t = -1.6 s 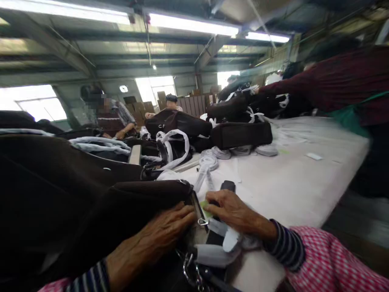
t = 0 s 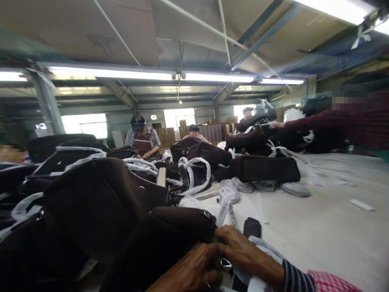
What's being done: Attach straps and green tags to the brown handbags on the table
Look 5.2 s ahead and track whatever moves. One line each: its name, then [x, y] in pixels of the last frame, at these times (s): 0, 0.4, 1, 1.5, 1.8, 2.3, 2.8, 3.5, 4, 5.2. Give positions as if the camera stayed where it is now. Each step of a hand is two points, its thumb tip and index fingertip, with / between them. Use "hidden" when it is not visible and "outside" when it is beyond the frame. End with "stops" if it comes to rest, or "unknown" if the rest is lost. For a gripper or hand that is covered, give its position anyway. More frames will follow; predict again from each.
brown handbag with chain charm: [164, 251] [168, 262] [164, 274] [166, 272] [167, 271] [167, 270] [167, 265] [173, 249] [167, 265] [164, 261]
green tag: [212, 241] [214, 243] [218, 246] [218, 247] [218, 247] [218, 253] [223, 259] [221, 251] [221, 241] [218, 240]
left hand: [218, 282]/[223, 268] [212, 272]/[216, 273] [197, 252]/[208, 241] [207, 258]/[219, 252] [208, 264]/[214, 248] [211, 269]/[221, 273] [228, 271]/[238, 271] [222, 263]/[226, 256] [214, 262]/[217, 268] [214, 252]/[220, 257]
right hand: [214, 248]/[220, 254] [213, 250]/[216, 251] [216, 247]/[222, 250] [218, 249]/[219, 252] [217, 248]/[219, 252] [216, 254]/[222, 260] [220, 258]/[222, 262] [220, 250]/[224, 251] [218, 239]/[226, 242] [215, 237]/[221, 244]

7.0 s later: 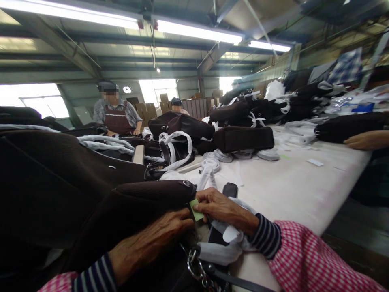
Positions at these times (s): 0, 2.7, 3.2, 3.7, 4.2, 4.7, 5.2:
brown handbag with chain charm: [141, 235] [140, 227] [140, 227] [136, 227] [139, 236] stops
right hand: [196, 210]/[199, 213] [198, 211]/[204, 212] [199, 212]/[202, 214] [192, 216]/[191, 215] [188, 214]/[187, 210] unknown

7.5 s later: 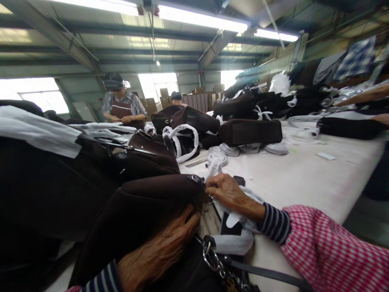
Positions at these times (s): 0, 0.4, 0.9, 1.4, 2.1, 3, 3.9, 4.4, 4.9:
coiled strap in white wrapping: [252, 219] [252, 219] [252, 219] [252, 219] [252, 219] [252, 219] [252, 219] [249, 212] [257, 212]
left hand: [175, 240]/[200, 219] [175, 240]/[200, 219] [177, 241]/[200, 219] [175, 241]/[201, 221] [176, 240]/[200, 221] [191, 243]/[209, 225] [191, 243]/[208, 225] [188, 246]/[204, 225] [199, 237]/[212, 235]
right hand: [211, 191]/[212, 196] [211, 214]/[212, 215] [207, 205]/[208, 209] [209, 205]/[208, 207] [210, 211]/[206, 213] [202, 193]/[203, 199] [215, 197]/[217, 201] [228, 198]/[230, 201] [247, 200]/[241, 199]

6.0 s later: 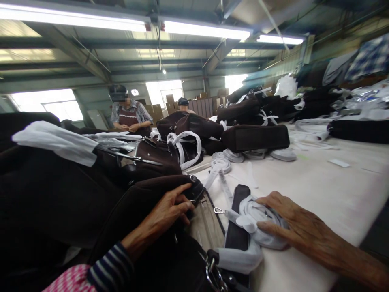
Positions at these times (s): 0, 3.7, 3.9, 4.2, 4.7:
brown handbag with chain charm: [155, 237] hidden [186, 168] [164, 69] [164, 111]
coiled strap in white wrapping: [261, 222] hidden [230, 144] [175, 32] hidden

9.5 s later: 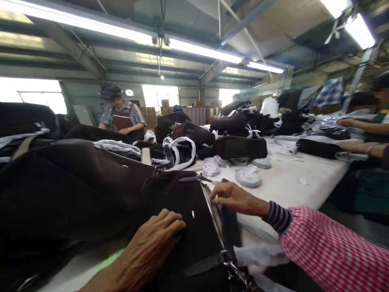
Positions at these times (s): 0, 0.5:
brown handbag with open zipper and gold charm: [182, 231] [184, 222]
left hand: [179, 234]/[189, 229] [214, 223]/[208, 222]
right hand: [214, 199]/[211, 202] [222, 220]/[221, 218]

